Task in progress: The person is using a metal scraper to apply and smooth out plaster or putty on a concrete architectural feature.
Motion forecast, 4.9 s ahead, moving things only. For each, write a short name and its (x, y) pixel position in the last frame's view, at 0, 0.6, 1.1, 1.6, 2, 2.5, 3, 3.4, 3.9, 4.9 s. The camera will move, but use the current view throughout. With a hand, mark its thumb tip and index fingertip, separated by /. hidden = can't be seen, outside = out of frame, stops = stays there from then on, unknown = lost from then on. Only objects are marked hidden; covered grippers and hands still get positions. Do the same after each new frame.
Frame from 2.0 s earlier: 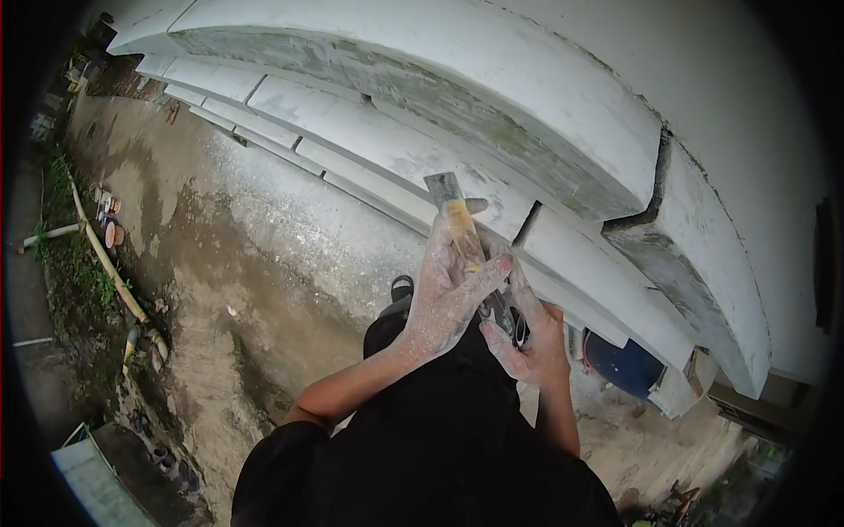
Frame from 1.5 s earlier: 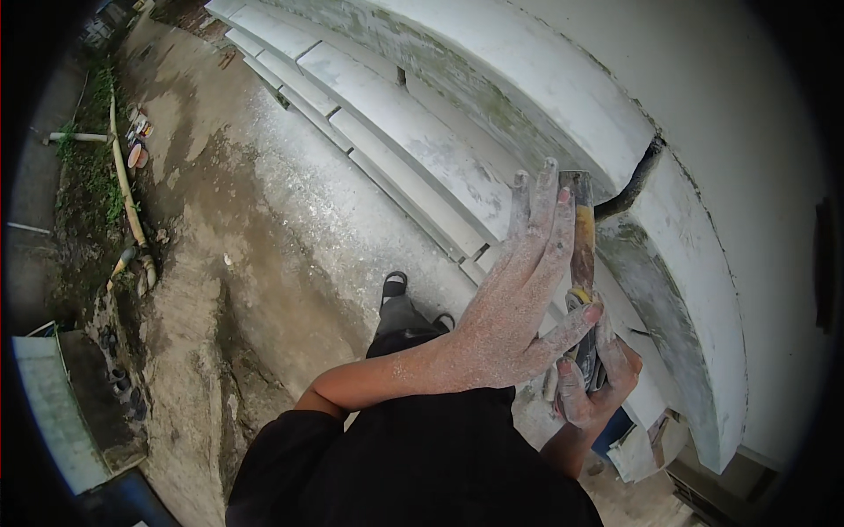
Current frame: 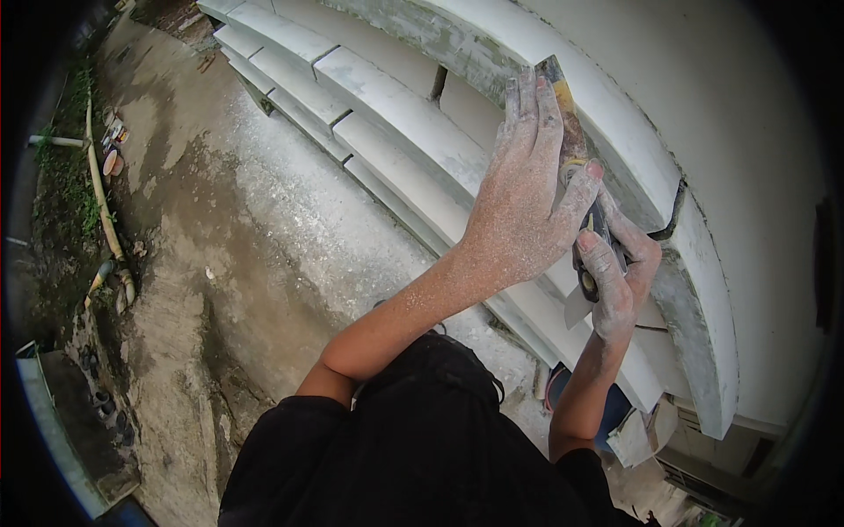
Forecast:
metal scraper with black handle: (575, 171) (534, 157) (530, 132) (508, 112) (512, 134) (474, 337) (484, 364) (541, 413) (581, 418) (617, 407)
left hand: (592, 185)/(540, 93) (544, 156)/(489, 71) (549, 149)/(488, 52) (527, 119)/(464, 40) (532, 143)/(478, 57) (466, 359)/(484, 347) (490, 357)/(478, 360) (549, 399)/(544, 400) (590, 394)/(589, 398) (622, 410)/(616, 391)
right hand: (580, 245)/(594, 199) (530, 215)/(548, 190) (534, 183)/(548, 152) (510, 165)/(526, 142) (507, 181)/(518, 162) (469, 353)/(472, 350) (482, 394)/(493, 373) (533, 435)/(534, 420) (566, 436)/(573, 420) (606, 427)/(613, 402)

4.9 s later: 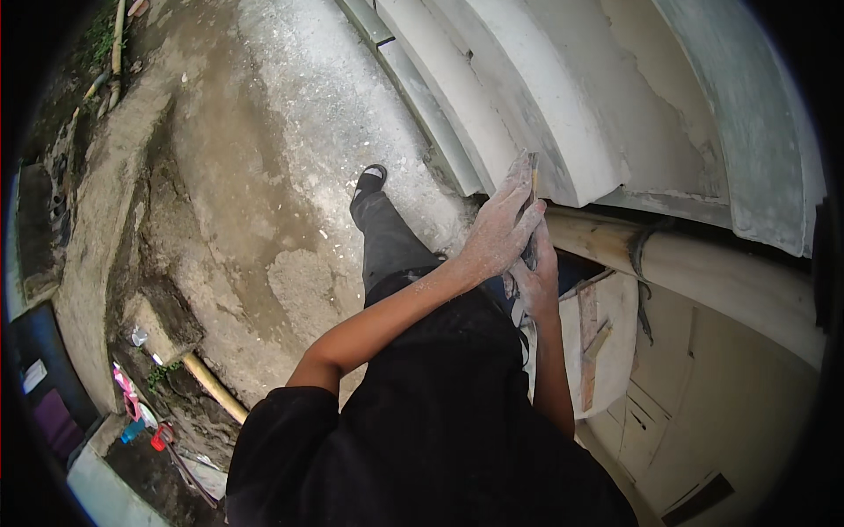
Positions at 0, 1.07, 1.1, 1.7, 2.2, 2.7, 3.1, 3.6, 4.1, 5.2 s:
metal scraper with black handle: (531, 211) (554, 243) (553, 239) (555, 237) (545, 203) (554, 229) (547, 236) (544, 212) (546, 211) (532, 209)
left hand: (537, 206)/(528, 162) (559, 241)/(552, 200) (559, 238)/(551, 199) (560, 235)/(551, 200) (554, 209)/(544, 180) (564, 234)/(552, 188) (566, 214)/(554, 208) (559, 191)/(540, 169) (557, 214)/(540, 173) (541, 209)/(533, 169)
right hand: (508, 258)/(530, 209) (535, 266)/(545, 234) (535, 264)/(545, 232) (533, 264)/(548, 231) (525, 237)/(539, 207) (540, 260)/(555, 220) (537, 256)/(542, 209) (535, 231)/(538, 195) (530, 239)/(538, 207) (517, 221)/(525, 197)

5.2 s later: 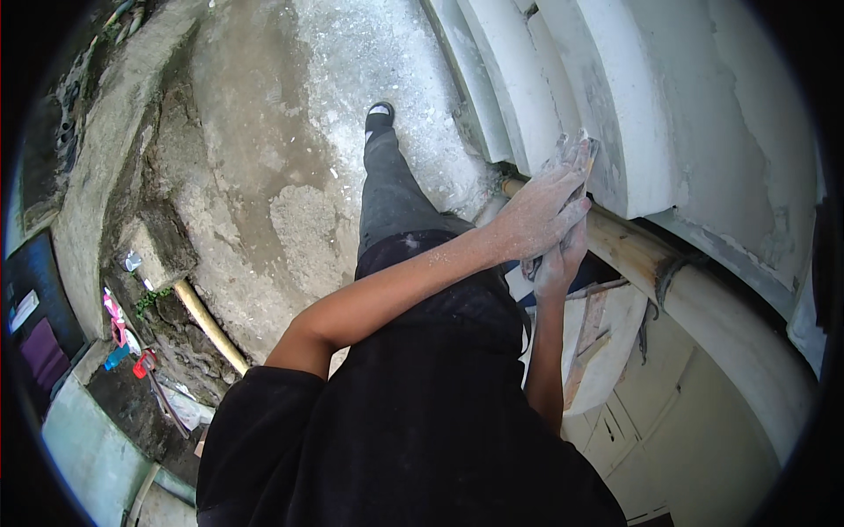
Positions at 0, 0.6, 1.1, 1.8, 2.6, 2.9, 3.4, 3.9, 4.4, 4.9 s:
metal scraper with black handle: (572, 198) (575, 173) (571, 188) (569, 150) (567, 134) (564, 139) (568, 133) (571, 143) (584, 142) (589, 132)
left hand: (583, 200)/(584, 152) (586, 184)/(583, 147) (594, 197)/(587, 146) (593, 174)/(578, 126) (597, 157)/(578, 110) (597, 155)/(575, 99) (596, 154)/(571, 88) (594, 169)/(575, 97) (602, 173)/(582, 92) (609, 153)/(590, 95)
right hand: (553, 207)/(565, 181) (546, 179)/(555, 156) (542, 191)/(558, 165) (542, 185)/(554, 157) (539, 167)/(547, 142) (529, 170)/(532, 151) (535, 168)/(542, 146) (537, 177)/(549, 150) (552, 161)/(570, 134) (554, 134)/(575, 103)

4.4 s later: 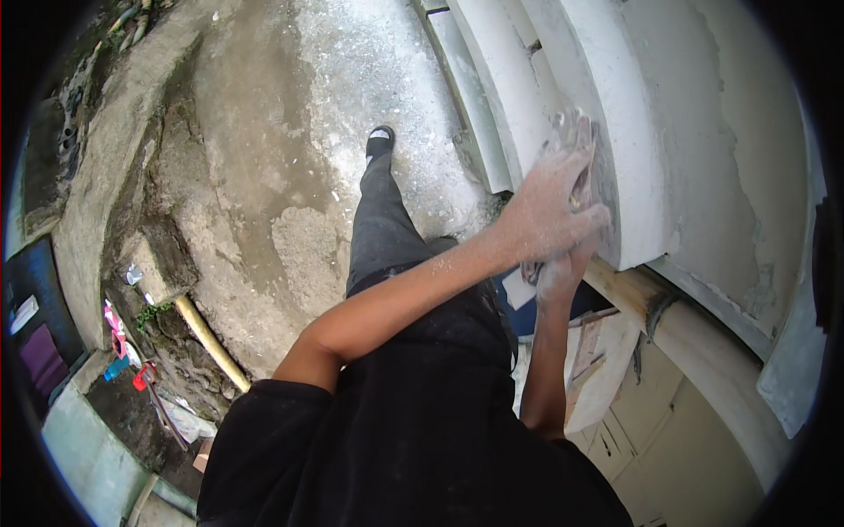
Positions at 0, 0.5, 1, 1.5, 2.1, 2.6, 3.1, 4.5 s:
metal scraper with black handle: (579, 190) (585, 182) (566, 223) (568, 197) (565, 236) (574, 260) (578, 251) (571, 200)
left hand: (595, 222)/(580, 140) (603, 205)/(587, 143) (545, 157)/(530, 151) (597, 216)/(576, 145) (587, 260)/(577, 198) (586, 307)/(589, 213) (594, 293)/(589, 195) (585, 237)/(584, 133)
right hand: (548, 210)/(566, 178) (550, 187)/(572, 151) (544, 250)/(572, 198) (557, 210)/(566, 175) (554, 255)/(568, 208) (562, 262)/(576, 215) (566, 272)/(581, 223) (554, 208)/(564, 175)

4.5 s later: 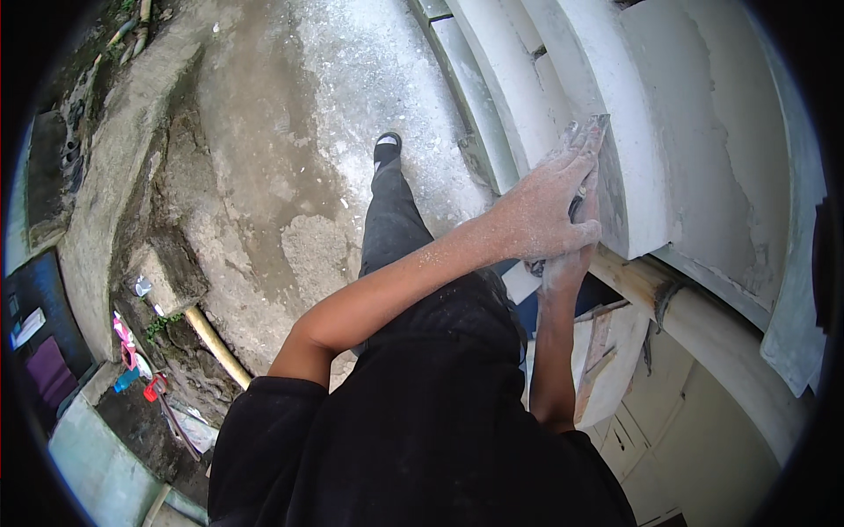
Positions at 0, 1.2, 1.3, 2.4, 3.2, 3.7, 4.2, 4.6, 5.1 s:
metal scraper with black handle: (579, 198) (580, 202) (580, 188) (580, 190) (571, 160) (567, 157) (567, 153) (559, 158) (566, 165)
left hand: (593, 231)/(588, 136) (589, 233)/(584, 130) (589, 223)/(579, 124) (593, 213)/(584, 124) (582, 188)/(569, 103) (582, 192)/(566, 123) (582, 181)/(566, 92) (577, 177)/(562, 101) (601, 186)/(563, 105)
right hand: (564, 205)/(571, 175) (560, 182)/(567, 168) (553, 180)/(560, 154) (559, 157)/(570, 134) (547, 167)/(556, 139) (545, 192)/(534, 184) (547, 175)/(558, 144) (545, 184)/(546, 156) (557, 182)/(557, 152)

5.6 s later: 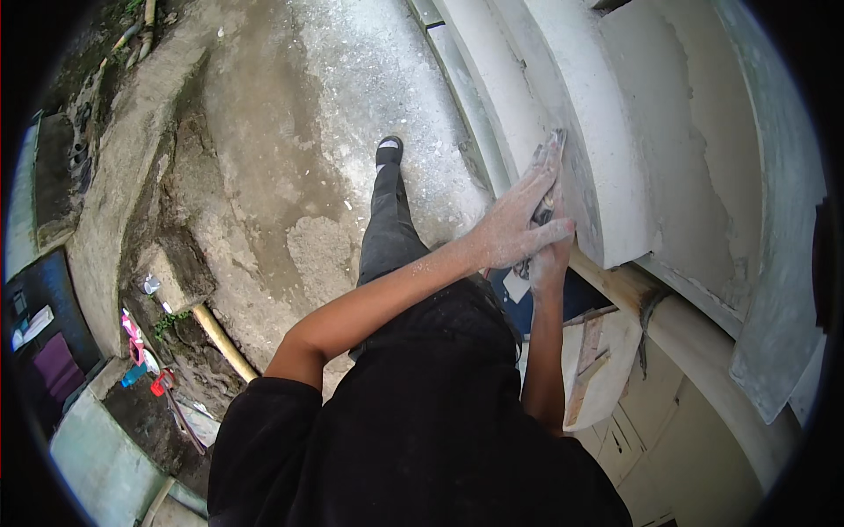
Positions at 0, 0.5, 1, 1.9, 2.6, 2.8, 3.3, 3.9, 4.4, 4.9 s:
metal scraper with black handle: (545, 208) (553, 207) (533, 192) (534, 163) (559, 143) (542, 104) (543, 120) (545, 99) (538, 114) (558, 188)
left hand: (574, 229)/(548, 145) (580, 228)/(559, 142) (501, 139)/(487, 125) (537, 142)/(524, 125) unknown
right hand: (537, 216)/(550, 177) (535, 191)/(551, 152) (520, 204)/(529, 168) (515, 193)/(530, 165) (545, 166)/(560, 138) (525, 135)/(539, 112) (518, 153)/(531, 136) (524, 126)/(533, 116) (514, 149)/(527, 127) (537, 214)/(557, 188)

